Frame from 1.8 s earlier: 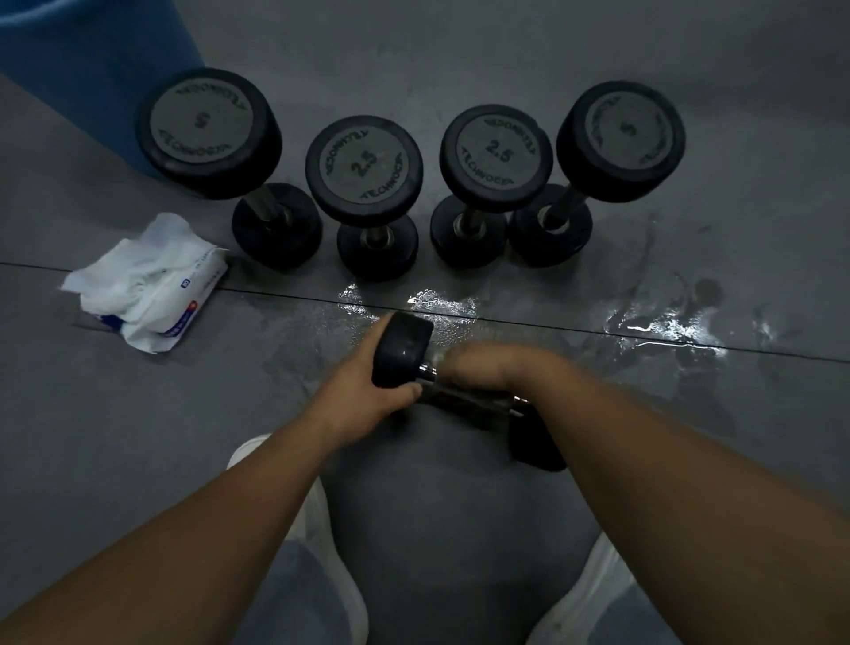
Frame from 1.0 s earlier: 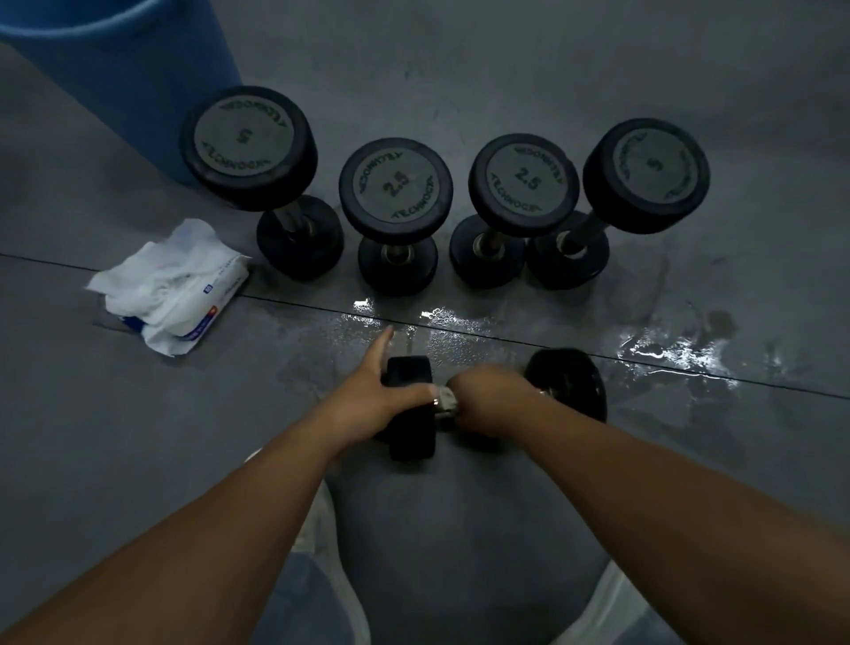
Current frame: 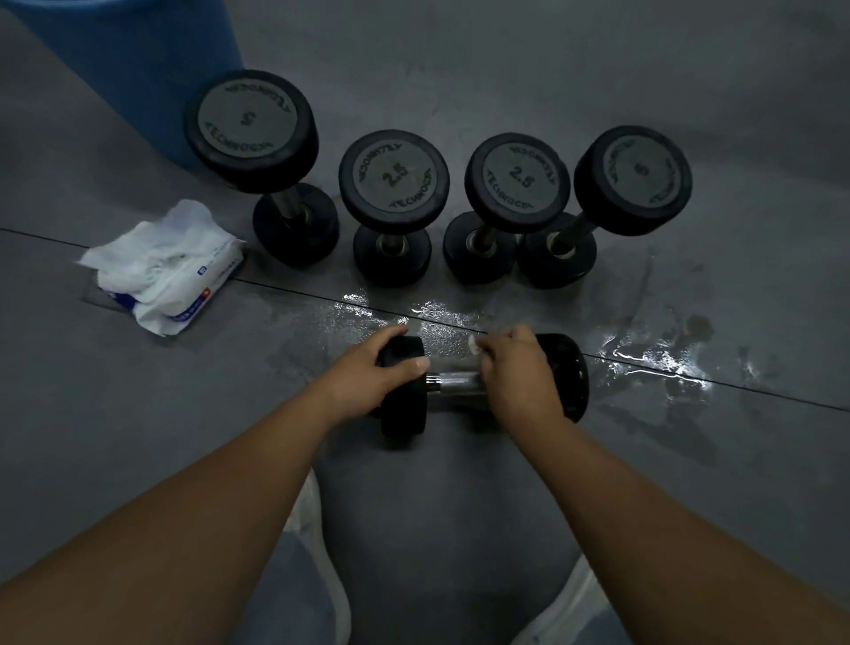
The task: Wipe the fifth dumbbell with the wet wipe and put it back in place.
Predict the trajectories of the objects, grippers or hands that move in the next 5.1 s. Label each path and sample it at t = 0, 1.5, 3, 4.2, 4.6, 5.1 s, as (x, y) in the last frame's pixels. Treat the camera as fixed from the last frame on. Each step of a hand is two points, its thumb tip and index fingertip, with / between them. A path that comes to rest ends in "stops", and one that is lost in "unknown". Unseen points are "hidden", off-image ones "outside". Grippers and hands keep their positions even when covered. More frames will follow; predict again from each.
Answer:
black dumbbell with chrome handle: (481, 383) (481, 386) (481, 365) stops
crumpled white wet wipe: (475, 346) (452, 378) (476, 317) (485, 316) (478, 323) (469, 332)
left hand: (428, 359)/(411, 325) (425, 363)/(409, 328) (433, 339)/(398, 312) stops
right hand: (484, 349)/(480, 345) (474, 393)/(462, 382) (501, 331)/(487, 322) (503, 335)/(490, 321) (453, 352)/(444, 343) (488, 346)/(476, 330)

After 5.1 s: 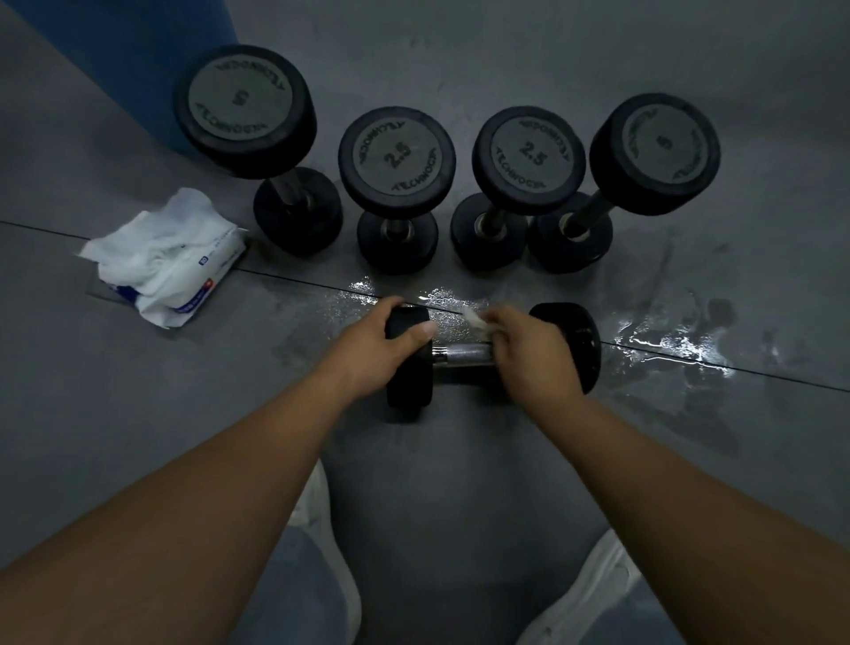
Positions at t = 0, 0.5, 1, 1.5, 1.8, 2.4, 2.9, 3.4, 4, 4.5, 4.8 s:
black dumbbell with chrome handle: (489, 354) (490, 346) (491, 344) (489, 341) (489, 350) (490, 349) (492, 345) (491, 343) (487, 349) (546, 346) (662, 365)
crumpled white wet wipe: (478, 321) (464, 340) (502, 340) (495, 344) (521, 366) (519, 374) (444, 380) (462, 337) (464, 339) (594, 284) (800, 326)
left hand: (438, 324)/(408, 301) (432, 307)/(390, 284) (418, 413)/(437, 320) (430, 400)/(449, 314) (437, 414)/(439, 314) (440, 408)/(430, 303) (429, 398)/(434, 290) (432, 387)/(425, 282) (448, 353)/(395, 300) (534, 353)/(461, 250) (707, 403)/(733, 264)
right hand: (497, 335)/(485, 319) (484, 339)/(477, 331) (504, 362)/(494, 351) (510, 333)/(494, 346) (519, 368)/(514, 361) (515, 371)/(523, 362) (458, 362)/(450, 369) (470, 358)/(458, 348) (471, 349)/(462, 347) (616, 291)/(593, 284) (833, 347)/(819, 340)

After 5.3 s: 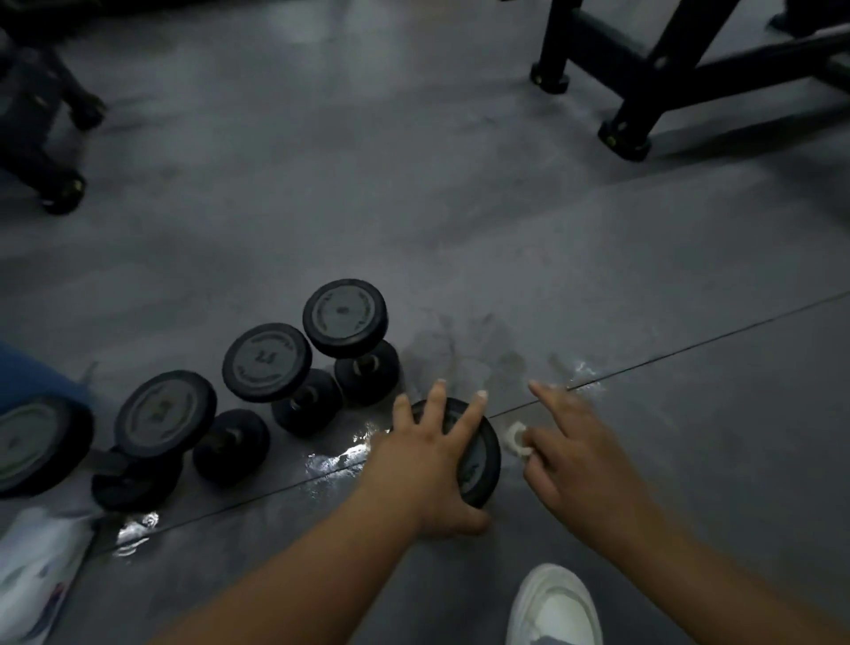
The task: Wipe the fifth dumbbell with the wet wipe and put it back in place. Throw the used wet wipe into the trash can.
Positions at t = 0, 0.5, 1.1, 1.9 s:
black dumbbell with chrome handle: (445, 468) (457, 399) (469, 293) (420, 276)
crumpled white wet wipe: (518, 439) (517, 347) (521, 272) outside
left hand: (490, 517)/(483, 387) (497, 422)/(509, 332) (496, 310)/(492, 242) outside
right hand: (534, 461)/(536, 461) (531, 369)/(533, 362) (530, 282)/(533, 278) outside

